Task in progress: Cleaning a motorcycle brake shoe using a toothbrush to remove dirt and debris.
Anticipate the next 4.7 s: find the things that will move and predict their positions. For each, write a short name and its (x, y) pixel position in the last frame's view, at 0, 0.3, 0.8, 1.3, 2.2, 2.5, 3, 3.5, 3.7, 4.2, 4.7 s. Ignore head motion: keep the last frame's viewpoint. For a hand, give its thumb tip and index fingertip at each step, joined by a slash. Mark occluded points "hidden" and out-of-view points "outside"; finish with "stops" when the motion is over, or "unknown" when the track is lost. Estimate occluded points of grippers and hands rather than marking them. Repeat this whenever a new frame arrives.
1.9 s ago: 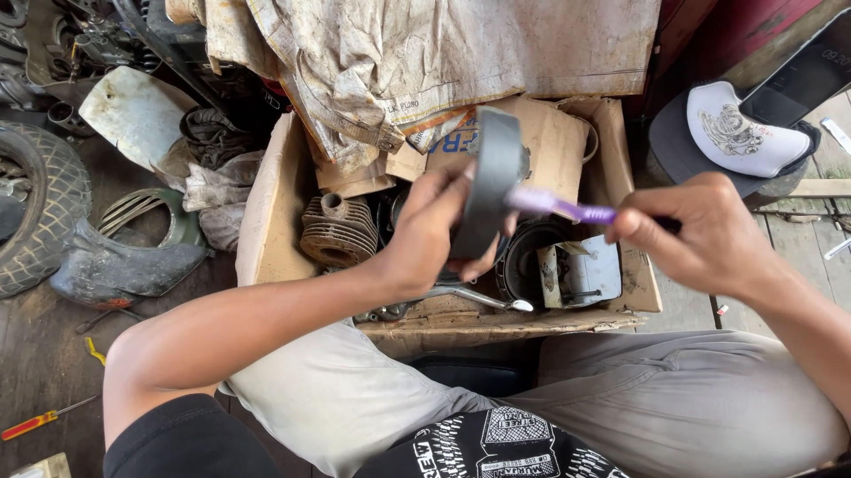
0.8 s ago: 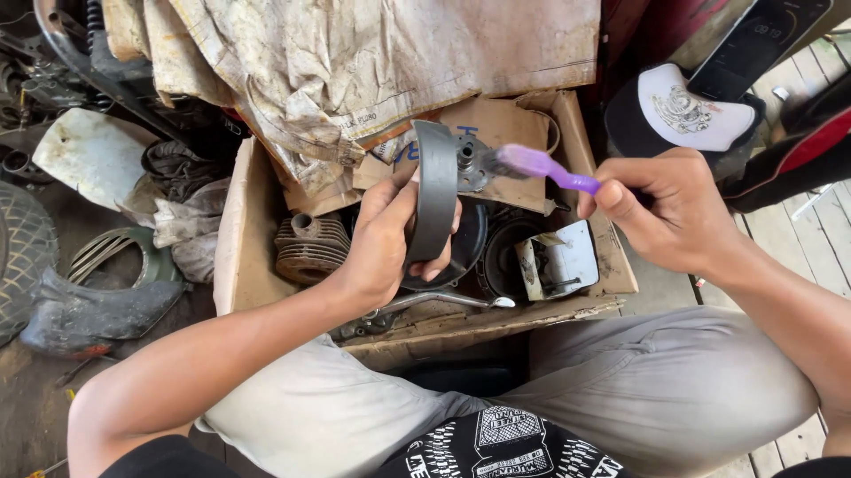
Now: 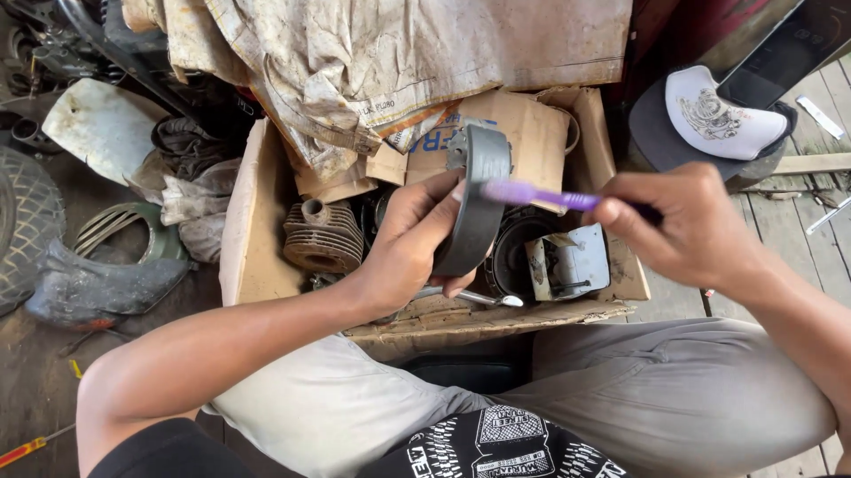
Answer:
curved grey brake shoe: (479, 202) (472, 198) (468, 196) (455, 185) (467, 195) (463, 191) (470, 194) stops
purple toothbrush: (572, 200) (575, 193) (576, 182) (571, 190) (565, 209) (581, 213) (580, 153) (577, 162) (583, 205) (567, 188) (572, 157)
left hand: (463, 189)/(495, 209) (458, 188)/(480, 205) (455, 183)/(481, 195) (440, 169)/(464, 186) (454, 177)/(476, 196) (450, 172)/(473, 194) (456, 179)/(482, 200) (456, 183)/(481, 196) stops
right hand: (595, 207)/(595, 221) (593, 198)/(585, 177) (602, 191)/(598, 203) (598, 194)/(598, 194) (589, 211)/(596, 215) (602, 216)/(606, 224) (609, 166)/(603, 174) (608, 176)/(601, 191) (605, 212)/(602, 223) (593, 196)/(594, 207) (599, 173)/(594, 190)

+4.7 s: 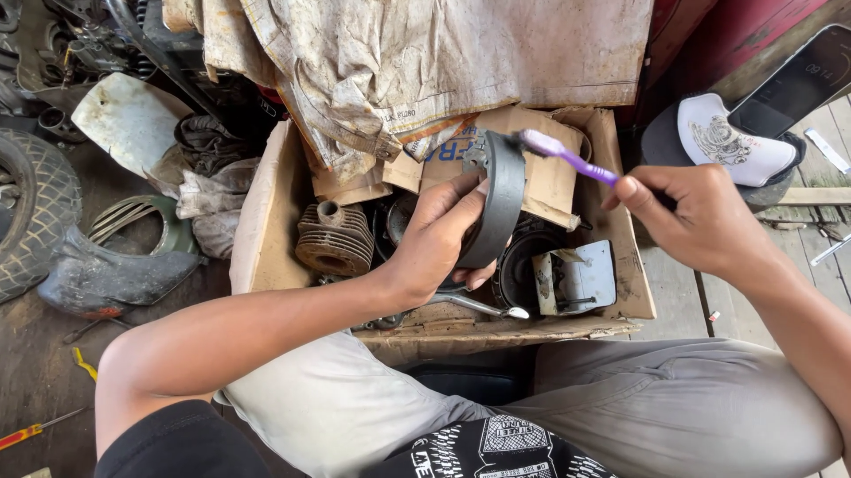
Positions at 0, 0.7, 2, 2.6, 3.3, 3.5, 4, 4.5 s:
curved grey brake shoe: (499, 202) (499, 201) (514, 218) (514, 214) (523, 222) (513, 212) (511, 211) (526, 204)
purple toothbrush: (593, 171) (593, 180) (591, 193) (597, 172) (591, 174) (591, 178) (586, 175) (597, 166)
left hand: (489, 187)/(514, 199) (488, 185)/(514, 201) (506, 203)/(518, 232) (501, 204)/(516, 229) (514, 211)/(525, 242) (500, 202)/(520, 220) (500, 199)/(524, 212) (509, 221)/(515, 230)
right hand: (619, 187)/(612, 204) (618, 195)/(607, 210) (615, 205)/(604, 223) (626, 189)/(609, 211) (616, 188)/(605, 211) (612, 192)/(600, 219) (611, 191)/(599, 218) (625, 182)/(612, 199)

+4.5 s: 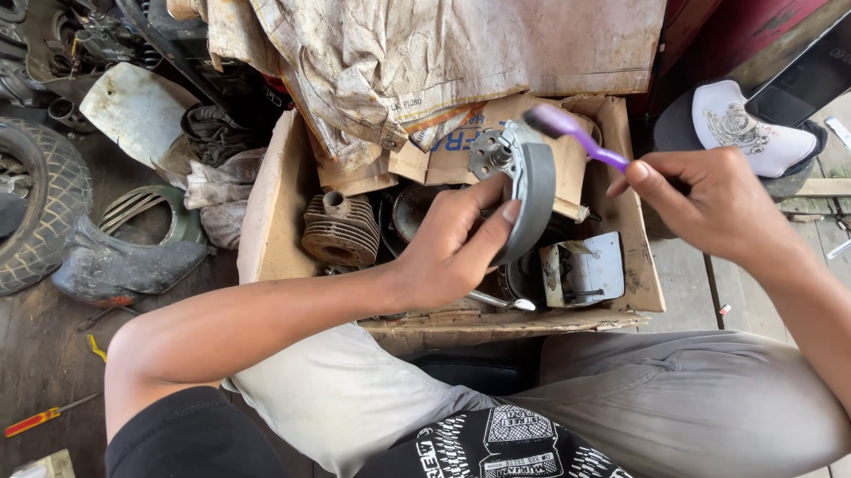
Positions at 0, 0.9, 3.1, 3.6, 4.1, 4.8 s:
curved grey brake shoe: (532, 194) (523, 197) (494, 167) (500, 167) (504, 169) (494, 201)
purple toothbrush: (606, 155) (634, 200) hidden hidden (829, 133) (583, 197)
left hand: (514, 212)/(521, 221) (501, 204)/(510, 178) (495, 185)/(484, 169) (499, 188)/(488, 172) (495, 192)/(483, 177) (482, 181)/(494, 195)
right hand: (635, 172)/(621, 190) (662, 194)/(653, 211) unknown

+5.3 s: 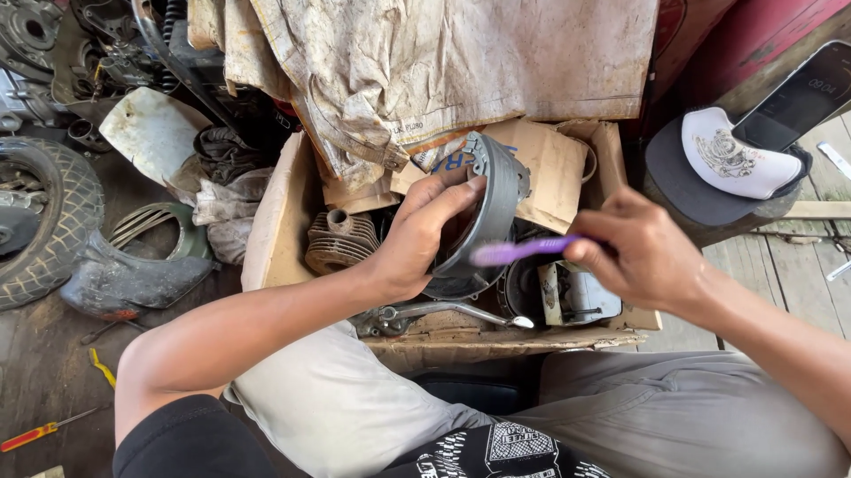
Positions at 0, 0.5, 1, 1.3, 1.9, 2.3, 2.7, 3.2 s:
curved grey brake shoe: (492, 208) (492, 214) (491, 214) (490, 212) (493, 219) stops
purple toothbrush: (548, 246) (550, 251) (573, 203) (564, 218) (567, 214) (577, 200) (554, 235) (578, 185)
left hand: (469, 189)/(486, 178) (470, 199)/(506, 184) (476, 187)/(505, 186) (467, 190)/(487, 186) (476, 199)/(501, 193) (475, 199)/(493, 190) (470, 203)/(487, 193) (479, 202)/(501, 198)
right hand: (567, 250)/(575, 248) (574, 254)/(583, 247) (600, 213)/(600, 216) (588, 223)/(594, 220) (586, 226)/(596, 237) (601, 208)/(613, 233) (585, 240)/(597, 248) (604, 196)/(613, 211)

